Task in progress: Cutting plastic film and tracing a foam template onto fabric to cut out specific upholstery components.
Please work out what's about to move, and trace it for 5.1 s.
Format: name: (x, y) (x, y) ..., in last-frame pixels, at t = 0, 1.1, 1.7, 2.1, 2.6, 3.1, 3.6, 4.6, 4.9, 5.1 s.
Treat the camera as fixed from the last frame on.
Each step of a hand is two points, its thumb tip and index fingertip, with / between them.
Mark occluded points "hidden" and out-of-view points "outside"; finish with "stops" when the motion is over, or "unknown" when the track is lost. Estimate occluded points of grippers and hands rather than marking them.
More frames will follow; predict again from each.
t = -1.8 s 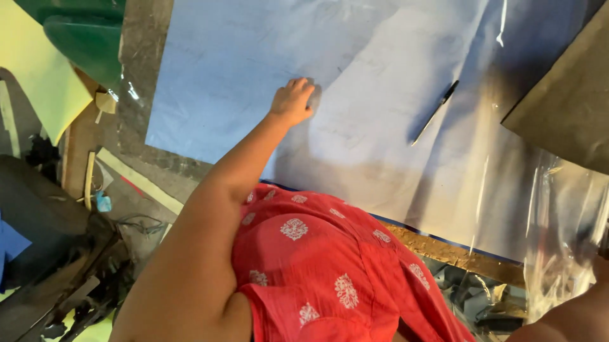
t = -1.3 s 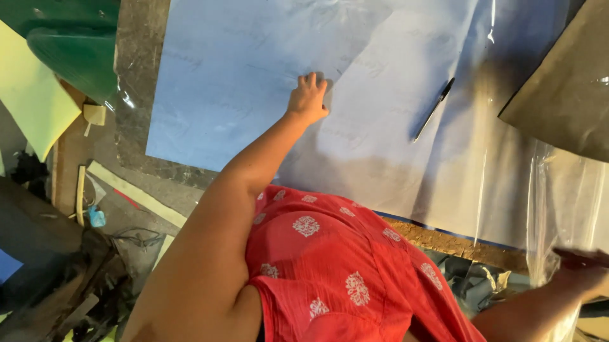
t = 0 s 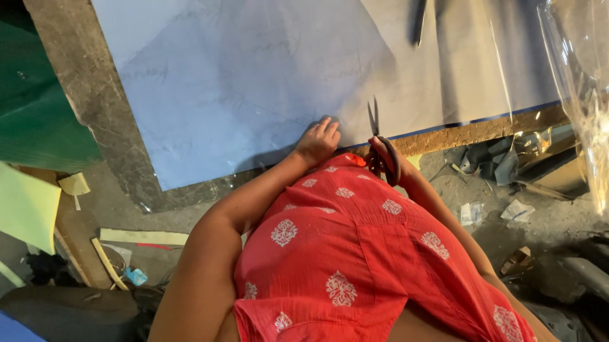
large dark-handled scissors: (379, 144) (376, 120) (384, 100) (386, 94) (394, 74) (400, 62) (404, 36) (438, 58) (411, 190) (387, 202)
clear plastic film: (319, 62) (318, 57) (315, 57) (313, 56) (319, 57) (321, 54) (322, 55) (324, 78) (314, 95) (306, 107)
left hand: (339, 138)/(334, 137) (342, 156)/(335, 150) (330, 157)/(327, 154) (333, 157)/(330, 157) (338, 160)/(334, 160) (340, 162)/(336, 161) (340, 167)/(335, 165) (359, 161)/(348, 150) (328, 168)/(325, 165) (327, 171)/(328, 169)
right hand: (373, 136)/(368, 148) (375, 102)/(368, 117) (378, 84)/(376, 99) (379, 77)/(379, 92) (388, 58)/(385, 77) (390, 46)/(390, 66) (394, 17)/(397, 38) (423, 67)/(428, 61) (395, 190)/(395, 191) (376, 204)/(374, 202)

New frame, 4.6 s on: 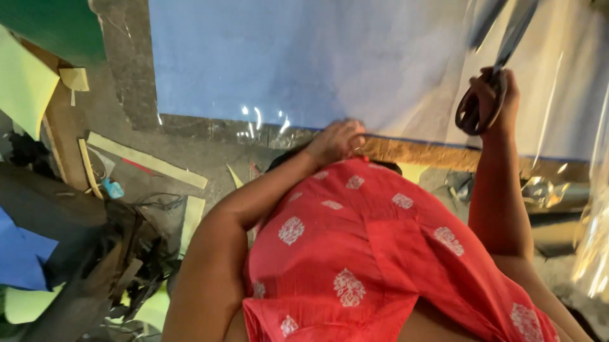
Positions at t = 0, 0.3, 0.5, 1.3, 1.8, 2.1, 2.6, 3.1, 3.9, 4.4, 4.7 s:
large dark-handled scissors: (495, 76) (409, 203) (381, 205) (357, 180) (354, 164) (351, 150) (341, 136) (367, 94) (376, 182) (366, 183) (366, 182)
clear plastic film: (366, 55) (348, 71) (334, 82) (335, 89) (335, 84) (337, 79) (338, 76) (339, 72) (343, 78) (337, 76) (338, 74)
left hand: (370, 155)/(362, 140) (335, 151)/(333, 147) (334, 154)/(335, 152) (321, 167)/(322, 164) (319, 172)/(319, 168) (317, 176)/(317, 174) (321, 176)/(317, 172) (298, 150)/(304, 137) (327, 158)/(336, 147) (324, 171)/(333, 151) (324, 170)/(334, 156)
right hand: (474, 81)/(483, 76) (394, 198)/(394, 198) (370, 204)/(368, 201) (347, 169)/(346, 185) (345, 154)/(344, 168) (339, 138)/(343, 151) (330, 129)/(336, 149) (361, 88)/(359, 98) (374, 173)/(366, 174) (361, 168)/(355, 172) (367, 169)/(356, 179)

